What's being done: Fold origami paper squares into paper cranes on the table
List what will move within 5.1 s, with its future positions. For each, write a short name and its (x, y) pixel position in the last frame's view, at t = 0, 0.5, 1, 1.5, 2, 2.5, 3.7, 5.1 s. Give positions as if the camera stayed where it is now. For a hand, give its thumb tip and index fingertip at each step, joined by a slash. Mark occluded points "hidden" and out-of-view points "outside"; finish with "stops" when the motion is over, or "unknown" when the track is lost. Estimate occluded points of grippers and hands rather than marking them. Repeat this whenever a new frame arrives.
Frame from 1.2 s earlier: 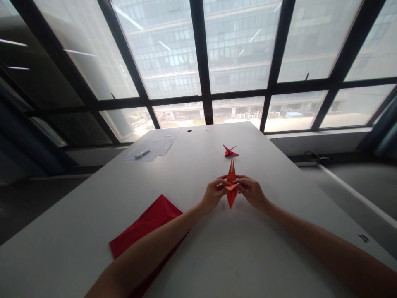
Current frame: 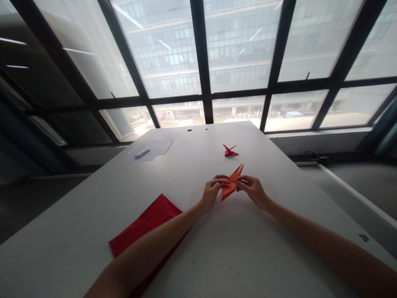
orange folded origami paper: (231, 185) (233, 184) (233, 187) (234, 191) (234, 195) (238, 200) (240, 197) (238, 196)
left hand: (225, 182)/(229, 183) (233, 186)/(231, 184) stops
right hand: (237, 183)/(236, 182) (238, 180)/(243, 169) (236, 185)/(234, 183) (235, 185)/(234, 186) (234, 186)/(233, 187) (233, 190)/(231, 191) (234, 187)/(232, 190) (235, 186)/(232, 188)

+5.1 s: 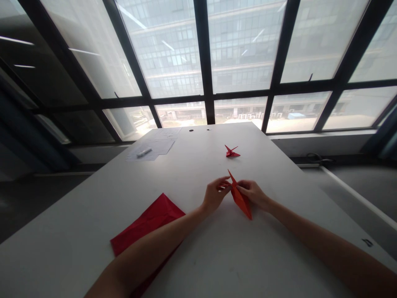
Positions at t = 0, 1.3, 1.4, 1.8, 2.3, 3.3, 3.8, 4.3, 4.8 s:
orange folded origami paper: (239, 197) (233, 188) (232, 188) (231, 181) (233, 184) stops
left hand: (233, 186)/(231, 177) (232, 184)/(232, 184) (231, 184)/(230, 182) (230, 183)/(232, 184) (239, 193)/(238, 184) (230, 184)/(229, 185) (230, 185)/(229, 176) (233, 186)/(232, 181) (234, 186)/(232, 183)
right hand: (236, 187)/(233, 188) (239, 183)/(236, 173) (240, 184)/(235, 174) (239, 183)/(237, 184) (234, 188)/(234, 187) (237, 183)/(237, 182) (236, 185)/(236, 183) (236, 184)/(235, 183) (237, 186)/(235, 176)

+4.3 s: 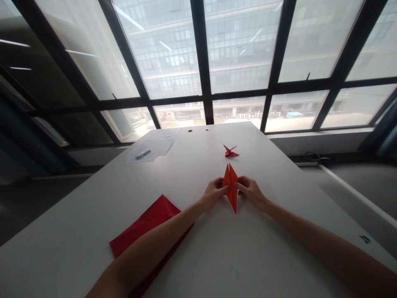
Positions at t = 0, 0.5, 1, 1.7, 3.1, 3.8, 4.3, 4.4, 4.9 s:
orange folded origami paper: (231, 186) (232, 186) (231, 187) (233, 185) (230, 188) (230, 184) (234, 181) (234, 181) (237, 176)
right hand: (234, 184)/(234, 183) (236, 186)/(234, 176) (237, 183)/(235, 183) (237, 187)/(236, 182) (235, 182)/(230, 184) (235, 183)/(231, 177) (238, 181)/(238, 177) (237, 183)/(237, 177) (240, 179)/(238, 174)

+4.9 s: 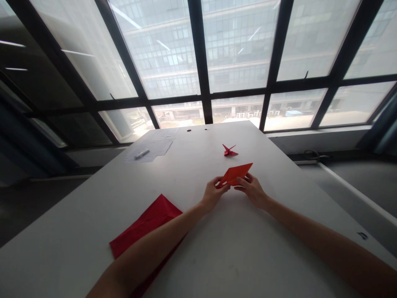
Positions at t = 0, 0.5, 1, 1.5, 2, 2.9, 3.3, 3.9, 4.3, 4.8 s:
orange folded origami paper: (236, 175) (236, 177) (229, 176) (232, 183) (229, 183) (233, 193) (231, 194) (232, 198) (235, 205) (235, 200)
left hand: (231, 185)/(229, 179) (229, 185)/(229, 182) (221, 177)/(220, 175) (225, 179)/(223, 175) (226, 180)/(224, 177) (232, 185)/(229, 183) (231, 186)/(228, 176) (233, 189)/(235, 186) (237, 197)/(238, 196) (238, 197)/(238, 196)
right hand: (239, 178)/(237, 173) (243, 174)/(246, 166) (235, 183)/(237, 184) (235, 183)/(234, 186) (232, 187)/(235, 176) (235, 182)/(233, 185) (234, 185)/(235, 181) (234, 187)/(235, 186) (235, 182)/(235, 189) (236, 181)/(238, 188)

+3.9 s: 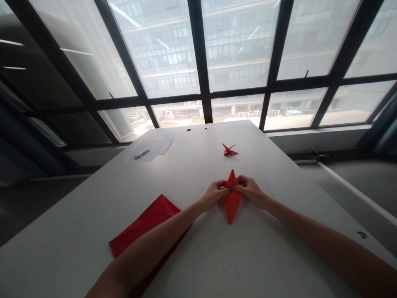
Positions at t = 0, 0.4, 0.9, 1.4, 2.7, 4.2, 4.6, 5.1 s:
orange folded origami paper: (231, 197) (235, 204) (234, 200) (236, 192) (230, 188) stops
left hand: (233, 188)/(235, 185) (237, 196)/(238, 196) (238, 196)/(238, 196) (236, 191)/(237, 194) (229, 184)/(229, 184) (230, 183)/(228, 184) (230, 184)/(229, 182) (229, 182)/(230, 179)
right hand: (233, 187)/(235, 185) (235, 182)/(235, 188) (236, 180)/(238, 187) (243, 173)/(243, 179) (233, 181)/(233, 178) (235, 185)/(232, 180) (233, 187)/(232, 184) (235, 182)/(235, 180)

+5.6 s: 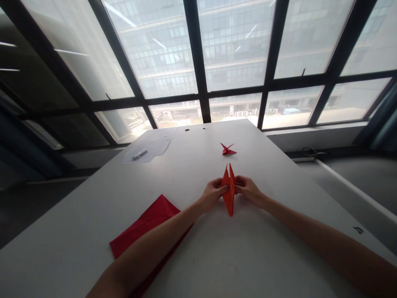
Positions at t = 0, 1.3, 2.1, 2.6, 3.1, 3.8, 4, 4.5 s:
orange folded origami paper: (229, 189) (233, 197) (233, 198) (229, 190) stops
left hand: (230, 186)/(232, 181) (223, 178)/(227, 182) (227, 182)/(229, 186) (217, 174)/(219, 176) (232, 196)/(237, 195) (223, 186)/(226, 183) (224, 188)/(226, 186) (223, 187)/(226, 186)
right hand: (231, 186)/(230, 182) (231, 188)/(232, 192) (230, 190)/(231, 193) (231, 187)/(230, 185) (238, 186)/(235, 182) (238, 189)/(240, 189) (238, 189)/(234, 184) (236, 185)/(232, 183)

